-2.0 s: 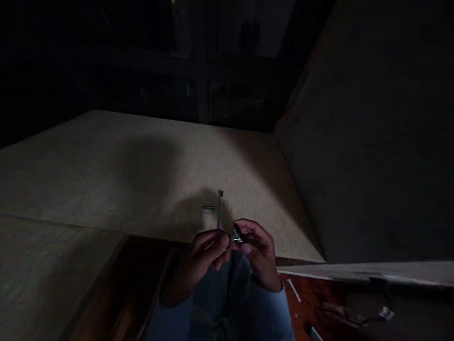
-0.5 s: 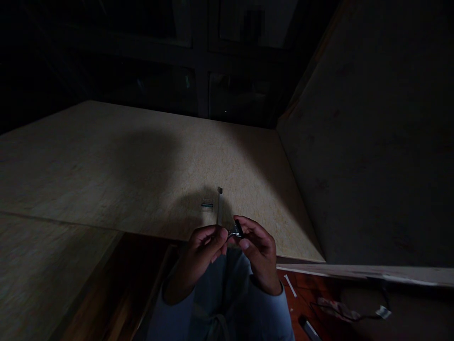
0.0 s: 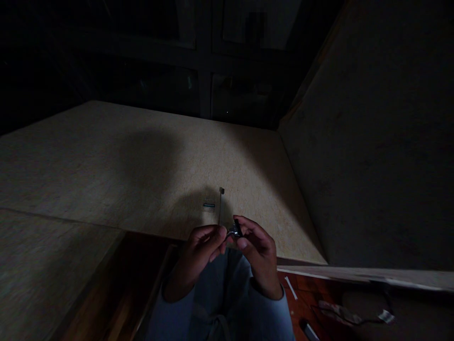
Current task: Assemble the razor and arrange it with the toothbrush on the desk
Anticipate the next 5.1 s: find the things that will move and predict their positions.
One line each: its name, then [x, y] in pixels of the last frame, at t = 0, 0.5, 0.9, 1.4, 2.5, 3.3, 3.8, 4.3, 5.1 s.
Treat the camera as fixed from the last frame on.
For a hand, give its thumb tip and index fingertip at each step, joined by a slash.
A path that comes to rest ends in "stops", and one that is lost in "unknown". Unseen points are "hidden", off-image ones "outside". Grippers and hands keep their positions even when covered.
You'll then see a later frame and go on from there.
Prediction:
metal razor handle: [226, 237] [217, 232] [214, 233] [218, 231] [229, 224] [247, 212] stops
black razor cartridge: [238, 228] [230, 224] [224, 227] [229, 226] [257, 232] [275, 218] stops
left hand: [226, 227]/[225, 246] [219, 223]/[220, 241] [213, 225]/[217, 242] [218, 224]/[220, 242] [229, 217]/[230, 231] [248, 214]/[250, 208] [245, 216]/[245, 212] unknown
right hand: [237, 239]/[236, 219] [230, 235]/[230, 216] [225, 236]/[223, 216] [229, 235]/[228, 217] [261, 242]/[251, 221] [278, 224]/[272, 213] stops

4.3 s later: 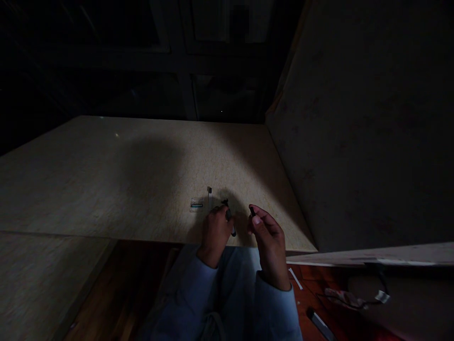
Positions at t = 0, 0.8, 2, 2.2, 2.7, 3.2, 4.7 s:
metal razor handle: [234, 210] [235, 211] [225, 209] stops
black razor cartridge: [253, 212] [254, 213] [253, 212] [252, 212] [251, 212] [250, 212] [219, 223]
white toothbrush: [209, 203] [209, 203] [209, 203] [209, 203] [209, 203] [208, 212] [199, 231]
right hand: [254, 216]/[251, 208] [255, 217]/[252, 209] [254, 218]/[252, 209] [255, 218]/[253, 209] [252, 217]/[251, 208] [250, 218]/[249, 208] [220, 230]/[216, 213]

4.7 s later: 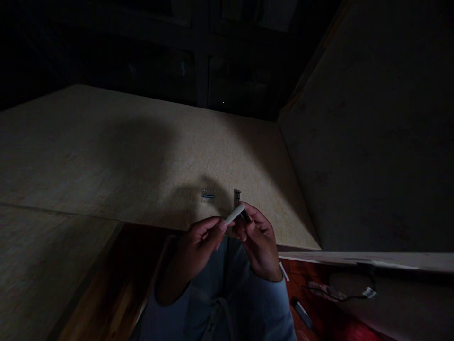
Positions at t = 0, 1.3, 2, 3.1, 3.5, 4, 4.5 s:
white toothbrush: [227, 222] [264, 226] [263, 224] hidden [256, 215] [249, 216] [252, 215]
left hand: [226, 221]/[233, 230] [241, 228]/[243, 242] [239, 224]/[240, 241] [232, 216]/[230, 226] [238, 219]/[225, 236] [235, 219]/[223, 237] [234, 217]/[227, 233]
right hand: [250, 222]/[240, 205] [256, 220]/[247, 204] [253, 221]/[245, 206] [247, 224]/[243, 207] [231, 229]/[240, 211] [231, 225]/[240, 212] [233, 224]/[241, 214]

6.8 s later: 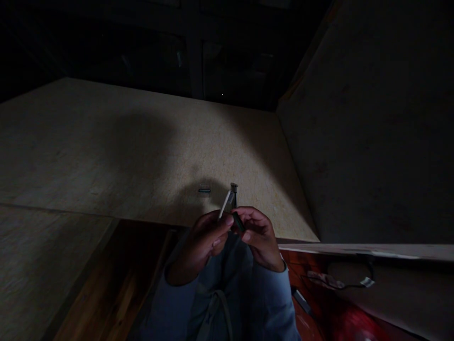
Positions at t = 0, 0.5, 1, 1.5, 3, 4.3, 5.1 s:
black razor cartridge: [239, 224] [251, 214] [246, 213] [249, 216] [248, 215] [247, 212] [232, 208]
white toothbrush: [221, 215] [234, 223] [228, 217] [233, 224] [230, 218] [226, 215] [212, 211]
left hand: [232, 216]/[228, 229] [234, 218]/[234, 243] [229, 212]/[230, 236] [233, 220]/[224, 245] [231, 214]/[225, 240] [229, 210]/[227, 236] [229, 207]/[220, 222]
right hand: [239, 236]/[234, 212] [252, 222]/[246, 204] [246, 222]/[243, 205] [249, 225]/[245, 205] [252, 227]/[243, 206] [249, 220]/[243, 203] [232, 217]/[237, 204]

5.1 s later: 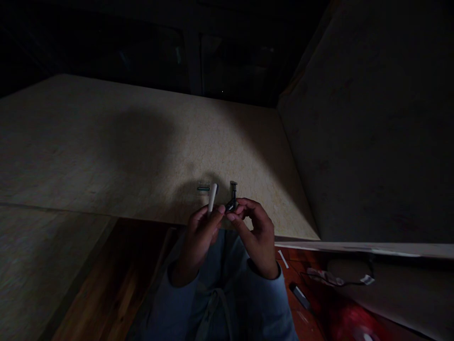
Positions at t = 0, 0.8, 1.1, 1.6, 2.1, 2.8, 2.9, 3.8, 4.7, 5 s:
black razor cartridge: [231, 207] [232, 213] [228, 217] [230, 224] [234, 226] [249, 216] [249, 216] [247, 205] [258, 204] [260, 205]
white toothbrush: [210, 209] [212, 212] [209, 212] [212, 214] [214, 213] [219, 207] [218, 206] [219, 199] [224, 188] [223, 199]
left hand: [227, 205]/[219, 220] [226, 208]/[221, 222] [224, 206]/[220, 220] [226, 210]/[225, 222] [228, 210]/[228, 223] [225, 208]/[226, 207] [223, 208]/[223, 204] [216, 206]/[223, 195] [222, 190]/[222, 190] [220, 192]/[223, 193]
right hand: [230, 215]/[235, 202] [240, 212]/[236, 209] [231, 224]/[232, 214] [230, 238]/[227, 211] [232, 241]/[231, 212] [245, 229]/[248, 204] [245, 229]/[248, 204] [244, 214]/[248, 197] [254, 213]/[259, 197] [256, 214]/[262, 197]

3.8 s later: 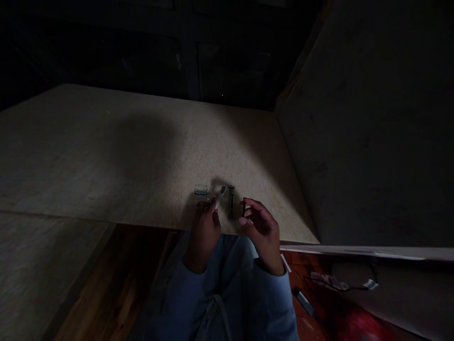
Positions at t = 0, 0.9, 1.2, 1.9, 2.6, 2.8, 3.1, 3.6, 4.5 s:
black razor cartridge: [243, 209] [255, 209] [257, 209] [296, 209] [299, 211] stops
white toothbrush: [216, 204] [221, 192] [220, 204] [218, 196] stops
left hand: [213, 211]/[220, 199] [219, 194]/[220, 194] [217, 196]/[220, 197] [222, 204]/[222, 199] [221, 204]/[222, 201] [220, 204]/[222, 201] [221, 204]/[224, 202] [202, 199]/[198, 183] [206, 206]/[206, 191]
right hand: [240, 219]/[244, 201] [250, 218]/[255, 201] [252, 218]/[258, 201] [297, 215]/[290, 201] [304, 216]/[295, 206] [307, 220]/[298, 207] [282, 231]/[276, 221] [277, 234]/[274, 223] [208, 204]/[202, 199]

